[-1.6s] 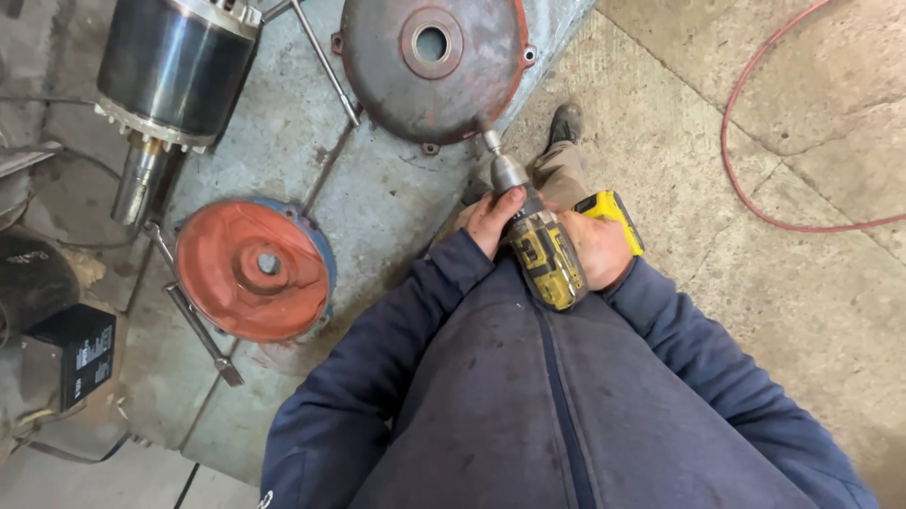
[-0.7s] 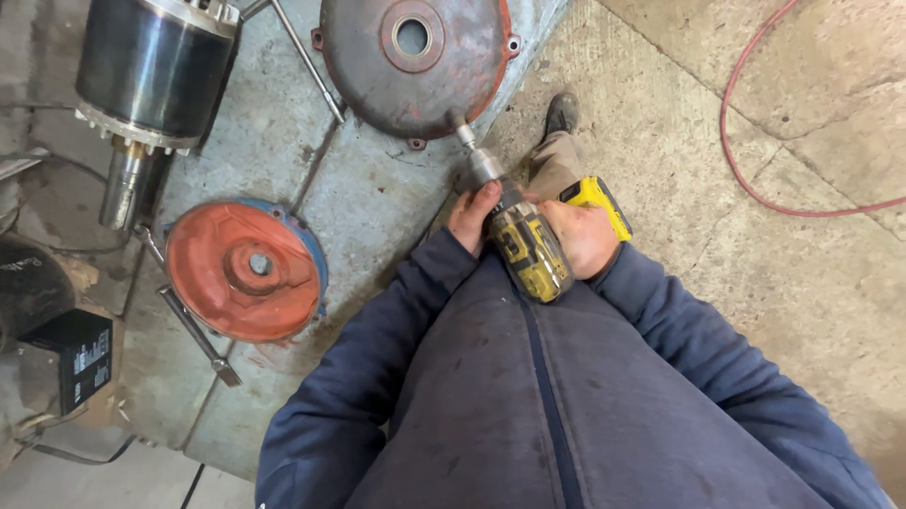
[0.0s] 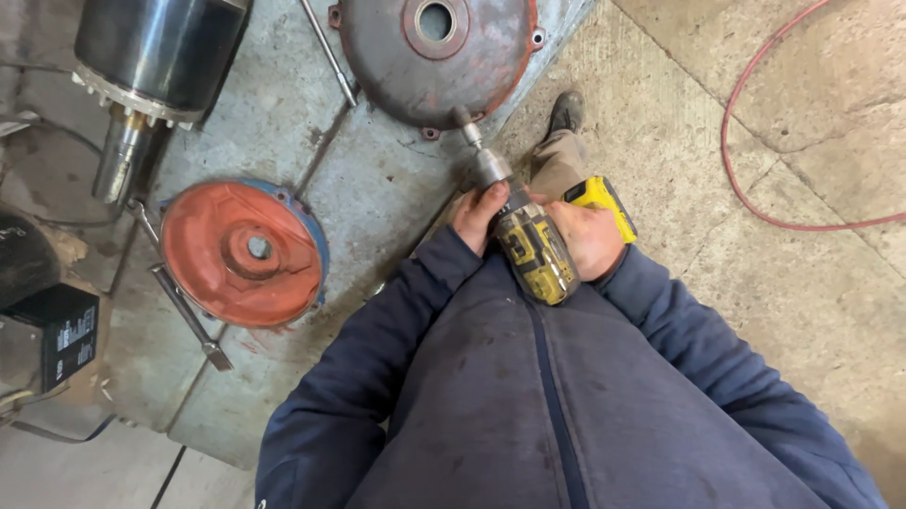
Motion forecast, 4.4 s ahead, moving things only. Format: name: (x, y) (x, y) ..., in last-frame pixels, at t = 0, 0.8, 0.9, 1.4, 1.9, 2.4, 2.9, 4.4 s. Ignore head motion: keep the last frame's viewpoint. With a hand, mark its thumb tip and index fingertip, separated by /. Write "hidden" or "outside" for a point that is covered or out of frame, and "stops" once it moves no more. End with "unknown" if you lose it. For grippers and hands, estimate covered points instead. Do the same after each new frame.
yellow cordless drill with wire brush: (531, 245) (529, 239) (529, 242) (529, 241) (525, 241) (524, 242) (509, 254) (512, 260)
left hand: (499, 184)/(523, 188) (502, 177)/(522, 184) (500, 180)/(522, 186) (502, 181)/(524, 185) (494, 181)/(517, 186) (499, 184)/(523, 188) (495, 205)/(510, 203) (505, 214)/(516, 212)
right hand: (545, 243)/(543, 219) (533, 242)/(530, 205) (535, 240)/(531, 213) (533, 241)/(527, 203) (529, 244)/(529, 215) (529, 239)/(526, 218) (503, 248)/(505, 226) (511, 248)/(517, 240)

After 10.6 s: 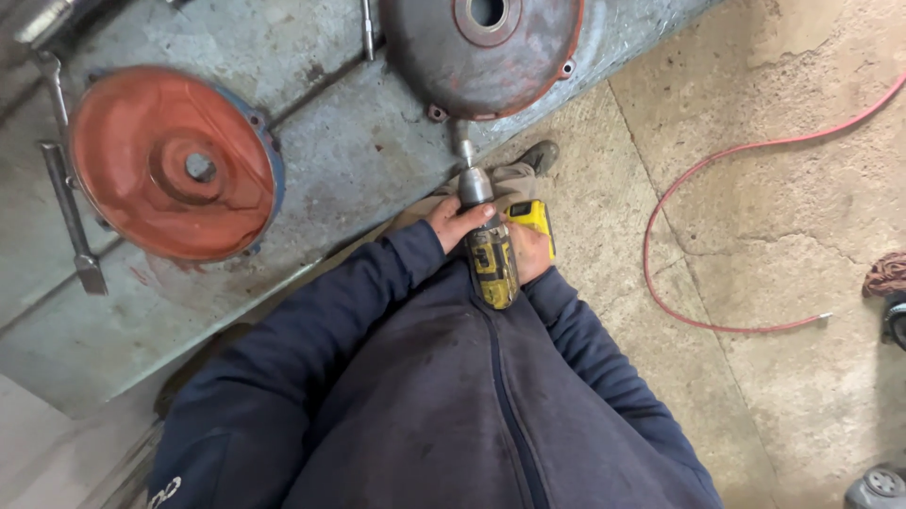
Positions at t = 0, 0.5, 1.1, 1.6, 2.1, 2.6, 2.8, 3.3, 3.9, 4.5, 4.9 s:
yellow cordless drill with wire brush: (490, 254) (490, 252) (497, 253) (504, 249) (494, 249) (481, 240) (463, 246) (443, 238) (441, 241) (431, 244) (430, 244)
left hand: (487, 208)/(494, 204) (487, 200)/(497, 198) (492, 205)/(502, 198) (498, 202)/(508, 198) (480, 200)/(491, 196) (469, 181)/(491, 183) (440, 179)/(463, 183) (412, 172)/(450, 181) (409, 164)/(454, 186) (406, 170)/(445, 197) (409, 168)/(449, 196)
right hand: (492, 242)/(494, 224) (500, 232)/(500, 221) (506, 235)/(502, 223) (506, 235)/(505, 219) (499, 233)/(493, 212) (480, 247)/(477, 205) (476, 254)/(465, 200) (450, 247)/(439, 190) (464, 261)/(476, 221) (461, 267)/(475, 235) (458, 267)/(473, 231)

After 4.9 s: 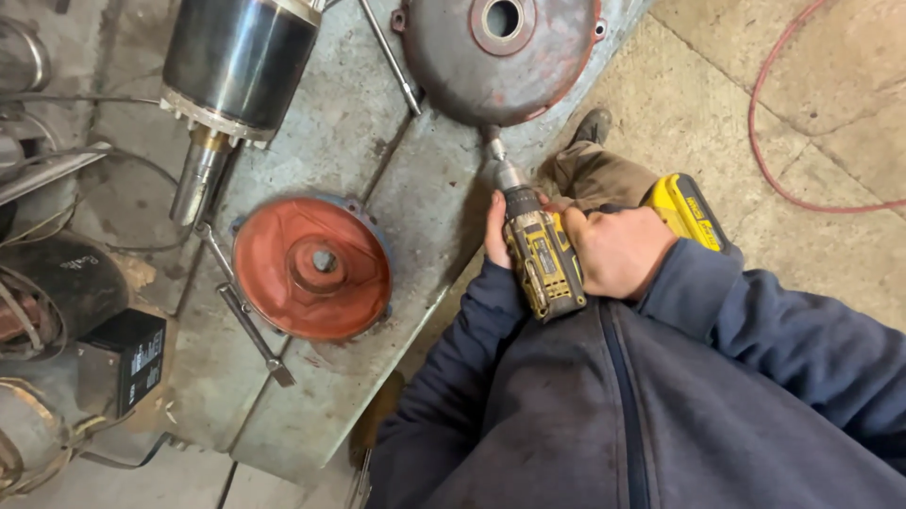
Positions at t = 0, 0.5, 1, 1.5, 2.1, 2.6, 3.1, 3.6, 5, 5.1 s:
yellow cordless drill with wire brush: (542, 254) (521, 172) (474, 97) (458, 86) (465, 82) (456, 76) (599, 61) outside (783, 162) (789, 153)
gray round motor end cover: (500, 28) (500, 28) (500, 28) (500, 28) (500, 28) (500, 28) (500, 28) (535, 19) (558, 38) (558, 38)
left hand: (495, 194)/(542, 203) (497, 269)/(442, 173) (467, 130)/(435, 62) (434, 125)/(438, 50) (454, 117)/(445, 49) (463, 100)/(428, 48) (631, 102)/outside (529, 124)/(611, 19) (725, 99)/(716, 92) (733, 99)/(722, 90)
right hand: (578, 267)/(580, 227) (553, 185)/(612, 164) (521, 136)/(545, 99) (500, 151)/(505, 127) (494, 153)/(510, 134) (501, 149)/(518, 133) (626, 149)/(586, 118) (869, 249)/(862, 190) (786, 157)/(767, 104) (781, 137)/(754, 119)

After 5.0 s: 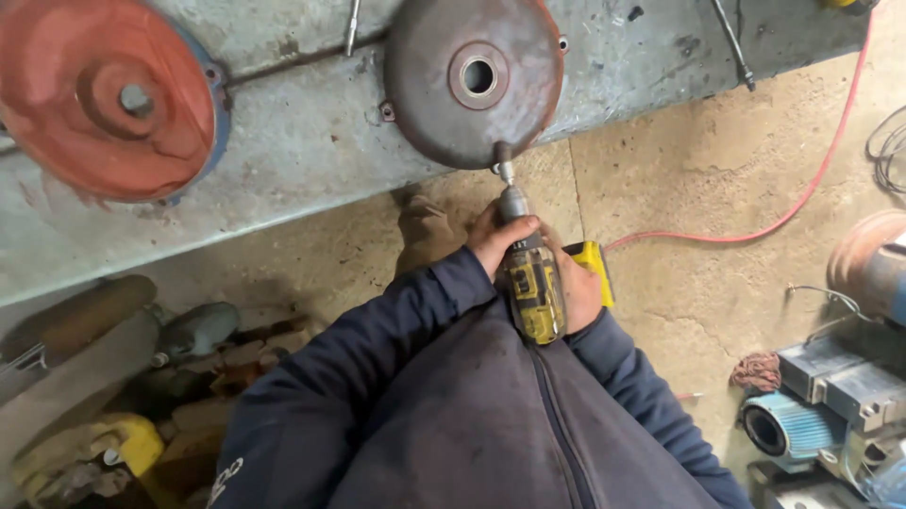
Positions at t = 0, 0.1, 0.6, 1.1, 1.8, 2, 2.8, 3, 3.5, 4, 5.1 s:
yellow cordless drill with wire brush: (531, 280) (536, 277) (533, 272) (540, 259) (556, 253) (554, 254) (545, 254) (547, 254) (529, 257) (532, 261) (513, 261)
left hand: (532, 217)/(528, 209) (535, 220)/(532, 211) (523, 216)/(521, 199) (527, 205)/(525, 193) (545, 195)/(547, 188) (540, 198)/(541, 181) (536, 194)/(540, 185) (537, 195)/(540, 185) (511, 199)/(517, 188) (516, 206)/(518, 191) (492, 205)/(497, 194)
right hand: (534, 278)/(546, 239) (538, 265)/(532, 245) (537, 267)/(534, 228) (539, 263)/(545, 219) (548, 259)/(564, 207) (550, 263)/(558, 215) (544, 266)/(554, 213) (543, 265)/(554, 215) (524, 270)/(530, 218) (529, 275)/(529, 226) (512, 268)/(519, 214)

